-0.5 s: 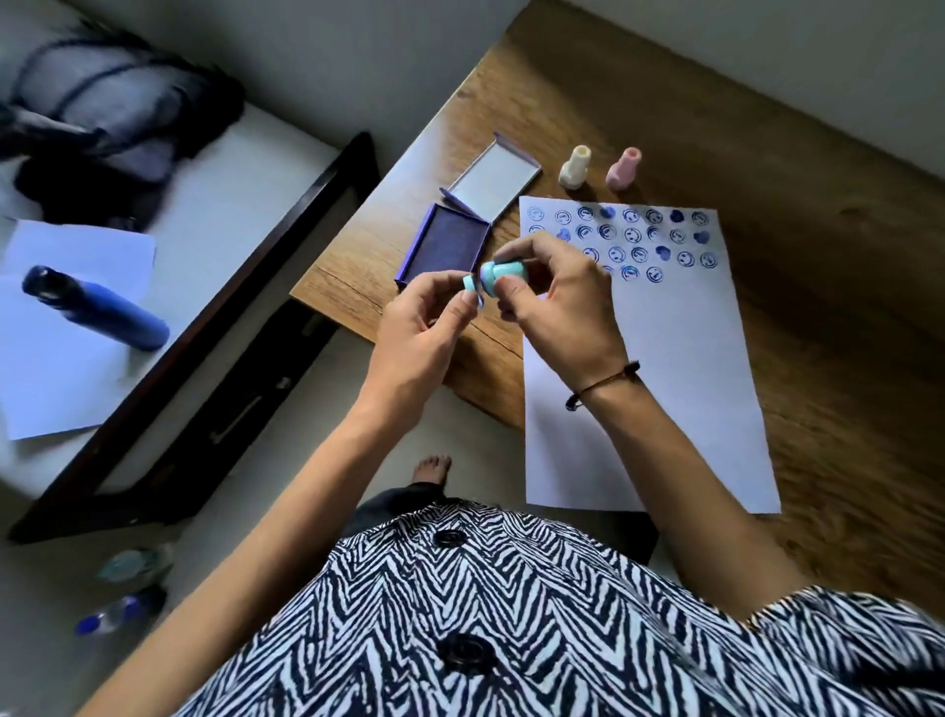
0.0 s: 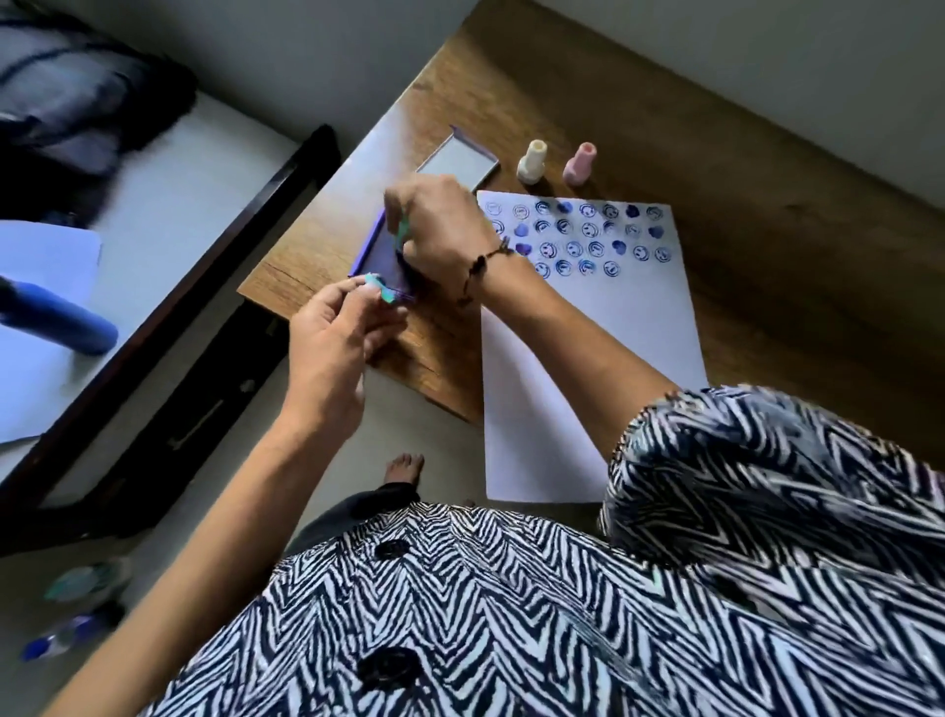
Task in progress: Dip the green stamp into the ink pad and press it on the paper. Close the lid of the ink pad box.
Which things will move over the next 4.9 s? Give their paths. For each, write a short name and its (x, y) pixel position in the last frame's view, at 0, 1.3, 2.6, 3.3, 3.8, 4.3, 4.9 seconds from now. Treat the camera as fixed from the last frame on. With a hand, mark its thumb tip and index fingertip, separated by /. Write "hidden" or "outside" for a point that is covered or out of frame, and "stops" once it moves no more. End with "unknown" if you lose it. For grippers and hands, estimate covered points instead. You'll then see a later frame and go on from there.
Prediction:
green stamp: (403, 229) (657, 254) (629, 269) (705, 318) (645, 280) (593, 208) (618, 175)
small green stamp cap: (381, 288) (630, 296) (616, 310) (619, 293) (619, 275) (576, 210) hidden
white ink pad lid: (459, 161) (459, 161) (459, 161) (459, 161) (459, 161) (459, 161) (480, 163)
left hand: (373, 284)/(383, 278) (620, 294)/(613, 277) (614, 313)/(604, 294) (615, 299)/(615, 277) (613, 279)/(630, 256) (550, 223)/(555, 217) (475, 196)/(443, 116)
right hand: (423, 227)/(404, 219) (656, 256)/(653, 241) (645, 256)/(636, 241) (696, 317)/(704, 295) (640, 274)/(646, 254) (598, 210)/(592, 194) (636, 155)/(651, 122)

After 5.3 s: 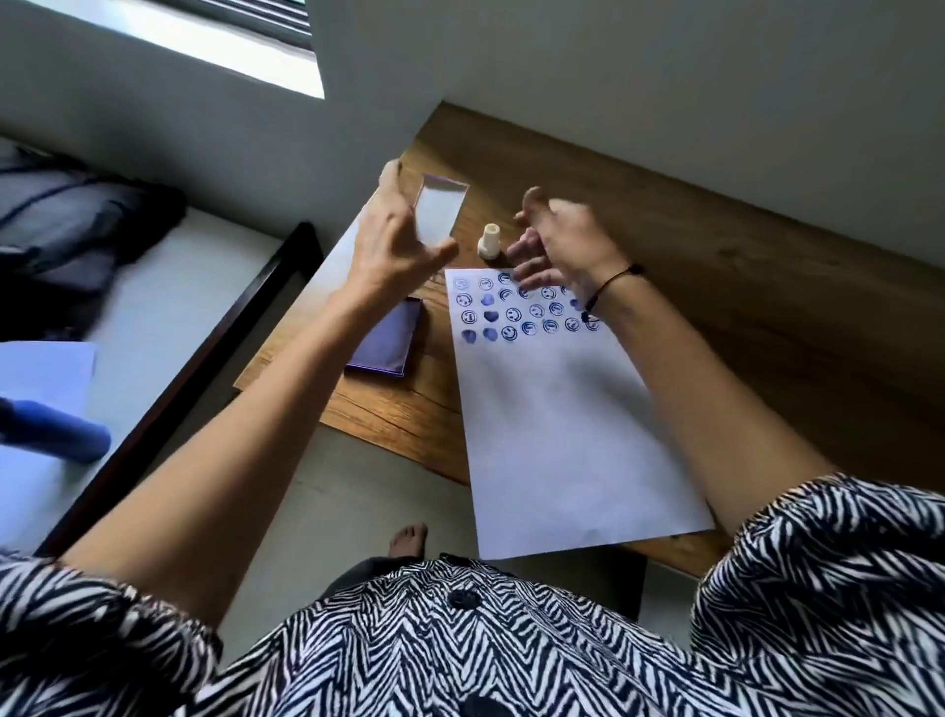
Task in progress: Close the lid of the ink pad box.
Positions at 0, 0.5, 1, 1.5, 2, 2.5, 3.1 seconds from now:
white ink pad lid: (437, 216) (391, 257) (393, 336) (382, 335) (382, 334) (373, 340) (366, 334)
left hand: (449, 234)/(402, 168) (418, 293)/(360, 220) (303, 342)/(308, 289) (318, 336)/(316, 279) (321, 332)/(318, 278) (313, 351)/(315, 288) (308, 348)/(310, 285)
right hand: (523, 188)/(513, 227) (389, 266)/(381, 272) (401, 378)/(394, 302) (388, 377)/(390, 304) (386, 374)/(389, 303) (376, 377)/(384, 309) (368, 371)/(376, 303)

